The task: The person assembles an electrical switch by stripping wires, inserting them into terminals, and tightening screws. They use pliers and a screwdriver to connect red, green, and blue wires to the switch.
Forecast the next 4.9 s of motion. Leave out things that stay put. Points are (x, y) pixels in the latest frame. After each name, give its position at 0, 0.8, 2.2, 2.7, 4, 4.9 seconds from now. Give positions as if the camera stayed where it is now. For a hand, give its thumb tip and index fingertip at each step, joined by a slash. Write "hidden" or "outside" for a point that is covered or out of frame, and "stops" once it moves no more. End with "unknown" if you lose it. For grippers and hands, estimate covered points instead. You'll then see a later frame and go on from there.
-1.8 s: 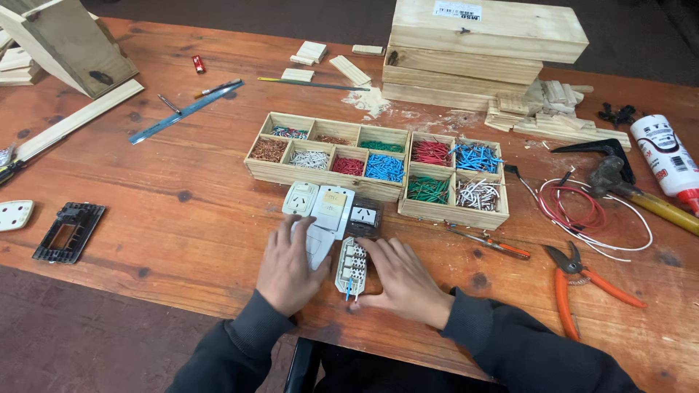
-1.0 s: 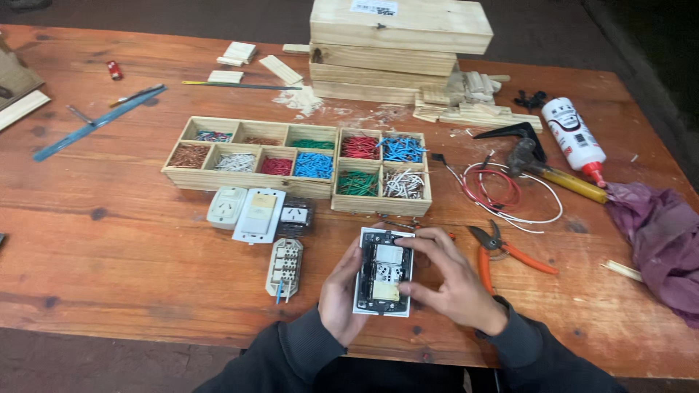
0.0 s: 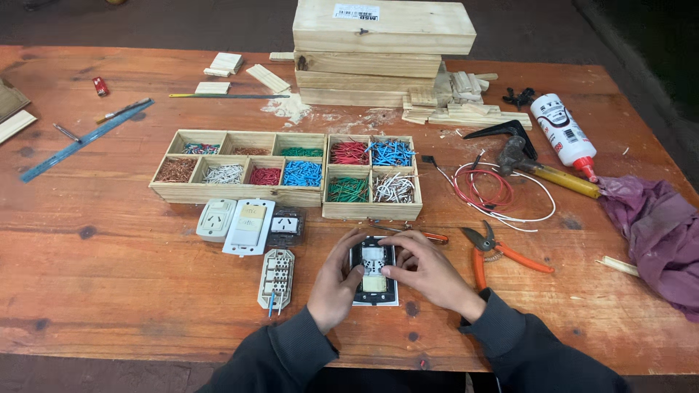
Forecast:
orange-handled cutting pliers: (488, 247) (488, 247) (488, 247) (488, 247) (430, 278) (426, 276)
orange-handled screwdriver: (417, 233) (417, 230) (417, 265) stops
long coiled red wire: (482, 187) (482, 187) (437, 198) (453, 201) stops
left hand: (360, 268)/(366, 235) (373, 264)/(372, 241) (419, 237)/(428, 221) (378, 241)/(381, 238) (371, 248)/(393, 221) (375, 258)/(402, 224)
right hand: (383, 270)/(378, 245) (431, 243)/(427, 230) (448, 171)/(441, 178) (459, 215)/(451, 218) (425, 301)/(422, 269) (421, 296)/(425, 292)

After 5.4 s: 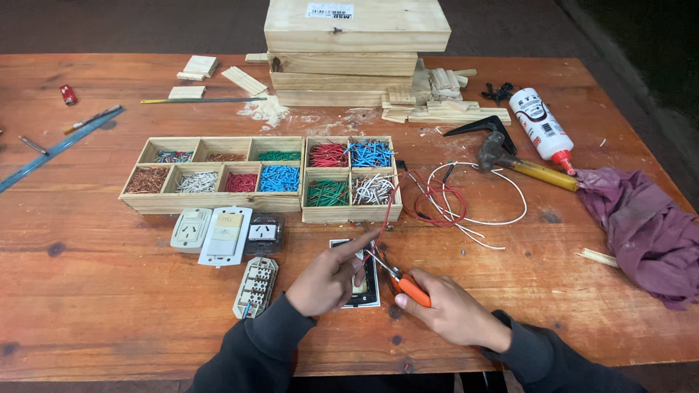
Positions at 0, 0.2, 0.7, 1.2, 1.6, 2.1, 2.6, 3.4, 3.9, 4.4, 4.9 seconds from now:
orange-handled cutting pliers: (403, 283) (416, 276) (406, 246) (426, 211) (427, 231) (394, 269) stops
short red wire piece: hidden (360, 259) (352, 257) hidden hidden hidden (359, 243) stops
cream triple socket block with wires: (256, 287) (256, 287) (256, 287) (249, 291) (224, 290) stops
left hand: (353, 264)/(381, 230) (331, 287)/(379, 225) (347, 243)/(354, 223) (314, 250)/(321, 234) (296, 252)/(306, 233) (346, 251)/(344, 232) (361, 243)/(358, 240) (356, 241)/(360, 237) (360, 240)/(362, 258) (355, 239)/(359, 245) (368, 248)/(359, 250)
right hand: (395, 297)/(411, 301) (404, 283)/(430, 291) (399, 272)/(394, 263) (422, 238)/(418, 215) (431, 260)/(435, 229) (394, 291)/(400, 279) (392, 290)/(393, 284) (387, 288)/(390, 282) (384, 289)/(390, 278) (388, 288)/(388, 279) (387, 288)/(395, 283)

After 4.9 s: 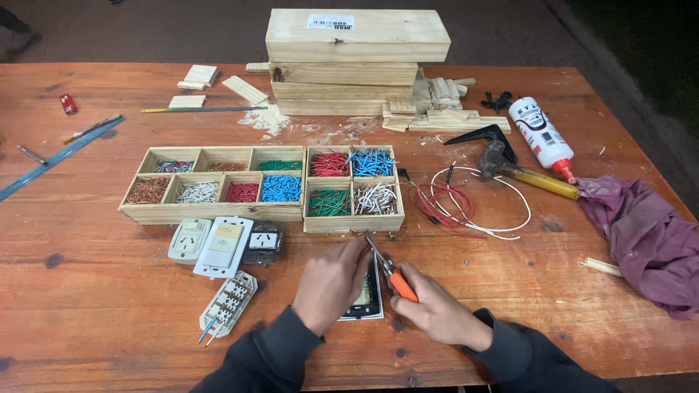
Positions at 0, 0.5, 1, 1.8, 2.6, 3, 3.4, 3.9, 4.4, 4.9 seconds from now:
orange-handled cutting pliers: (395, 277) (400, 288) (397, 278) (399, 284) (400, 278) (399, 285) (399, 280) (398, 283) (429, 260) (423, 266)
short red wire piece: (362, 258) (363, 258) (365, 255) (368, 250) (364, 245) (361, 242) (365, 250) (366, 249) (361, 254) (360, 256)
left hand: (372, 259)/(363, 261) (368, 259)/(367, 278) (367, 254)/(362, 256) (367, 247)/(367, 274) (370, 255)/(365, 255) (360, 241)/(351, 282) (368, 249)/(366, 253) (365, 252)/(366, 270) (358, 247)/(369, 260) (353, 250)/(364, 261)
right hand: (392, 299)/(399, 294) (397, 310)/(385, 292) (400, 303)/(404, 295) (396, 306)/(395, 297) (399, 301)/(401, 294) (396, 304)/(401, 298) (398, 301)/(402, 295) (398, 306)/(403, 298) (415, 286)/(411, 286) (420, 284)/(429, 245)

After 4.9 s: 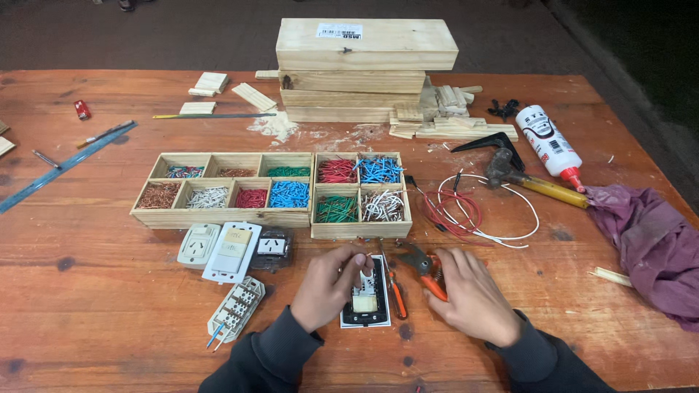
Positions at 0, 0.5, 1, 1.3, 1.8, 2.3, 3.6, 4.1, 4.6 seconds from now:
orange-handled cutting pliers: (429, 273) (438, 258) stops
short red wire piece: (366, 262) (374, 266) (376, 265) (375, 274) (381, 272) (380, 264) (383, 270) (383, 270) (379, 276)
left hand: (360, 256)/(370, 267) (372, 270)/(371, 264) (366, 268)/(370, 267) (368, 267)/(372, 285) (377, 276)/(374, 272) (371, 270)/(374, 257) (375, 278)/(381, 266) (377, 276)/(378, 270) (370, 301)/(367, 268)
right hand: (425, 291)/(435, 252) (395, 275)/(407, 264) (380, 262)/(392, 280) (379, 273)/(390, 282) (385, 273)/(392, 278) (385, 277)/(381, 256) (389, 273)/(394, 279) (390, 270)/(389, 264) (387, 274)/(383, 270)

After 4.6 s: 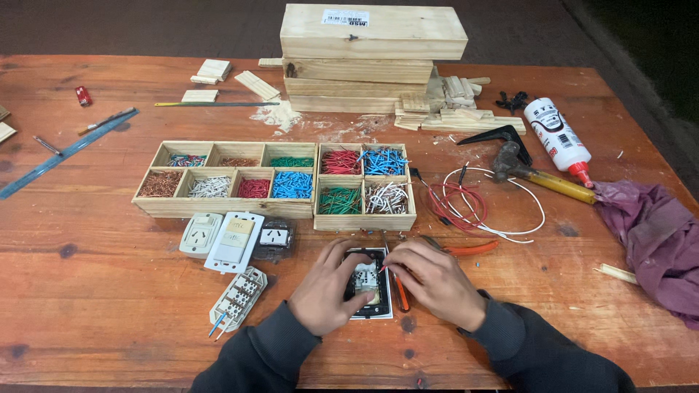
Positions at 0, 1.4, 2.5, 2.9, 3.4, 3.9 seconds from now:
black and white switch plate: (368, 284) (372, 281) (374, 284) (373, 285) (367, 277) (362, 269)
orange-handled screwdriver: (399, 285) hidden hidden hidden (403, 286) (430, 252)
short red wire piece: (383, 269) (375, 270) (373, 267) (371, 268) (371, 266) (367, 257)
left hand: (374, 294)/(371, 260) (374, 286)/(367, 271) (376, 288)/(368, 272) (374, 289)/(368, 272) (371, 286)/(368, 267) (365, 276)/(365, 256)
right hand: (391, 266)/(388, 262) (383, 272)/(379, 265) (384, 274)/(377, 266) (388, 276)/(375, 267) (401, 258)/(412, 258) (433, 262)/(442, 261)

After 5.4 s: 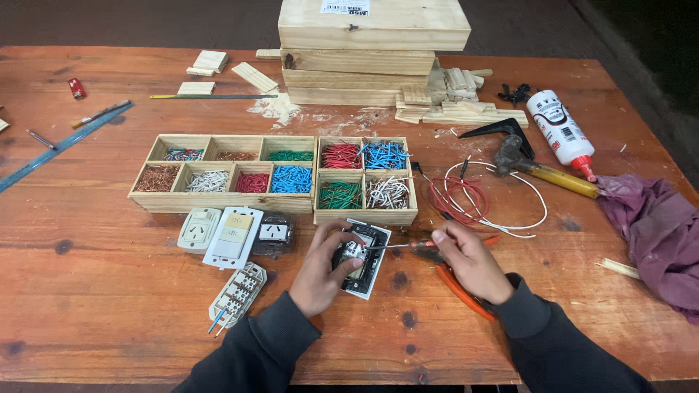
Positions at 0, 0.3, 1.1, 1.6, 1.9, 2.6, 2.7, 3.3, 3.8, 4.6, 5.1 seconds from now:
right hand: (438, 238)/(433, 251) (443, 236)/(431, 230) (440, 240)/(429, 235) (437, 249)/(429, 227) (436, 240)/(431, 255) (442, 239)/(429, 232) (437, 244)/(426, 234) (439, 238)/(437, 251) (435, 239)/(432, 250) (437, 244)/(429, 239) (439, 245)/(431, 232)

